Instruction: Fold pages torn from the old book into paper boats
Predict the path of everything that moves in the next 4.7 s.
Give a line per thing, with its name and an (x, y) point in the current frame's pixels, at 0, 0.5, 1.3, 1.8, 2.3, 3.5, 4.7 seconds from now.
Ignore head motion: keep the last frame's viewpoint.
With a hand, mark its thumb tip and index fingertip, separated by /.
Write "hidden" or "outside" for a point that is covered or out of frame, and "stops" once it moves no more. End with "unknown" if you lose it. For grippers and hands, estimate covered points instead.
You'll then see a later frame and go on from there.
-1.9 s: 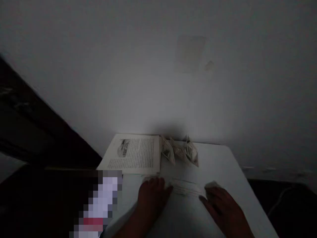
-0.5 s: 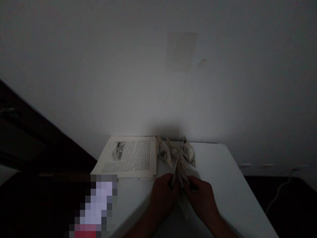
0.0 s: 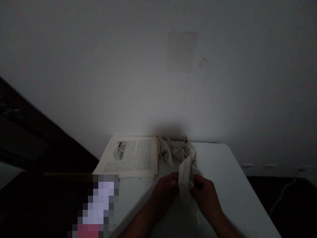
folded paper boat: (186, 184) (180, 182) (181, 184) (177, 187) (179, 172) (207, 151) (200, 148)
illustrated book page: (129, 156) (129, 156) (129, 156) (129, 156) (129, 156) (129, 156) (123, 152)
left hand: (179, 180)/(188, 181) (178, 180)/(184, 174) (171, 178)/(178, 181) (169, 175)/(179, 178) unknown
right hand: (186, 184)/(184, 186) (186, 188)/(184, 176) (185, 192)/(178, 185) (184, 192)/(181, 182) (189, 203)/(189, 206) (213, 166)/(214, 158) (177, 191)/(173, 188)

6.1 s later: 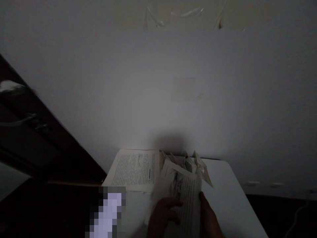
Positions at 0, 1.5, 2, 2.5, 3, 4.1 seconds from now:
illustrated book page: (179, 193) (185, 207) (185, 207) (185, 208) stops
left hand: (183, 231)/(174, 220) (172, 184)/(171, 185) (170, 183)/(172, 184) (170, 182)/(172, 182) (172, 183)/(173, 189) (169, 182)/(171, 186)
right hand: (200, 192)/(180, 200) (191, 196)/(187, 188) (190, 196)/(188, 189) (189, 196)/(187, 190) (189, 197)/(187, 192) (189, 199)/(188, 194)

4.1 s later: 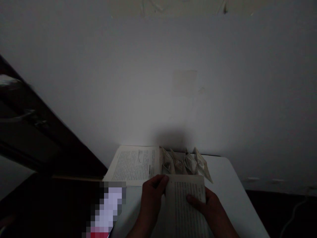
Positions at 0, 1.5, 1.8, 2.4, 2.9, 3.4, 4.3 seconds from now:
illustrated book page: (185, 206) (184, 206) (184, 206) (183, 206) (180, 205) (181, 212) (181, 214)
left hand: (168, 178)/(170, 182) (167, 177)/(169, 182) (167, 176)/(169, 181) (167, 176)/(168, 182) (162, 176)/(164, 179) (163, 187)/(165, 188) (165, 188)/(166, 187)
right hand: (188, 195)/(188, 190) (188, 195)/(185, 193) (187, 195)/(185, 193) (187, 195)/(185, 192) (187, 198)/(182, 193) (188, 207)/(188, 214) (188, 200)/(196, 206)

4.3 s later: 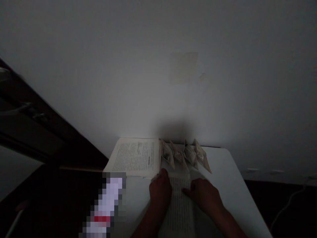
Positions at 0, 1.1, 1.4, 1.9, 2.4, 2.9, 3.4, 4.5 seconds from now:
left hand: (163, 178)/(165, 177) (163, 178)/(165, 177) (163, 180)/(165, 176) (163, 181)/(165, 175) (163, 180)/(165, 175) (161, 174)/(158, 171) (168, 181)/(175, 178) (179, 202)/(184, 192)
right hand: (186, 189)/(193, 194) (195, 190)/(200, 195) (193, 187)/(198, 193) (192, 175)/(196, 182) (192, 183)/(192, 186) (192, 185)/(190, 185) (193, 185)/(190, 186) (192, 188)/(190, 185)

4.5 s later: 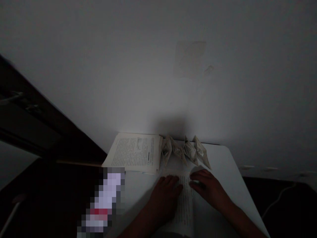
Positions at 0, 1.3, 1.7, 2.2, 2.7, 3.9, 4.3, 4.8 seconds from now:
illustrated book page: (181, 201) (186, 216) (180, 206) (176, 202) (173, 203) (189, 218) (185, 227) (185, 229)
left hand: (178, 197)/(184, 188) (177, 208)/(185, 197) outside/(195, 216) outside (185, 234)/(190, 229) (181, 217)/(186, 205) (182, 218)/(186, 201) (183, 218)/(187, 199)
right hand: (192, 184)/(190, 181) outside/(189, 194) (204, 209)/(200, 192) (212, 203)/(204, 193) (210, 205)/(205, 196) (196, 207)/(192, 197) (189, 214)/(183, 199) (189, 211)/(181, 195)

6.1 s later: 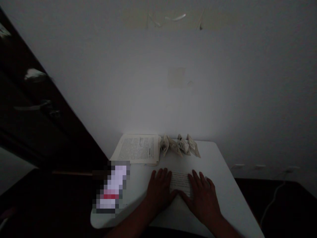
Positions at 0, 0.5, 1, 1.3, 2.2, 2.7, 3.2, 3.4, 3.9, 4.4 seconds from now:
illustrated book page: (180, 186) (183, 188) (180, 189) (178, 180) (182, 178) (182, 172) (181, 174) (181, 175) (181, 176) (182, 184)
left hand: (177, 191)/(172, 174) (178, 192)/(178, 174) (176, 187)/(179, 172) (171, 170)/(170, 171) (168, 180)/(168, 170) (170, 180)/(171, 180) (169, 179)/(166, 186) (169, 179)/(167, 181) (168, 176)/(162, 176) (175, 178)/(175, 171)
right hand: (183, 192)/(189, 176) (184, 193)/(188, 174) (186, 190)/(183, 171) (198, 170)/(199, 161) (192, 186)/(193, 181) (194, 179)/(190, 176) (193, 179)/(196, 188) (193, 179)/(198, 188) (193, 180)/(196, 188) (187, 180)/(184, 183)

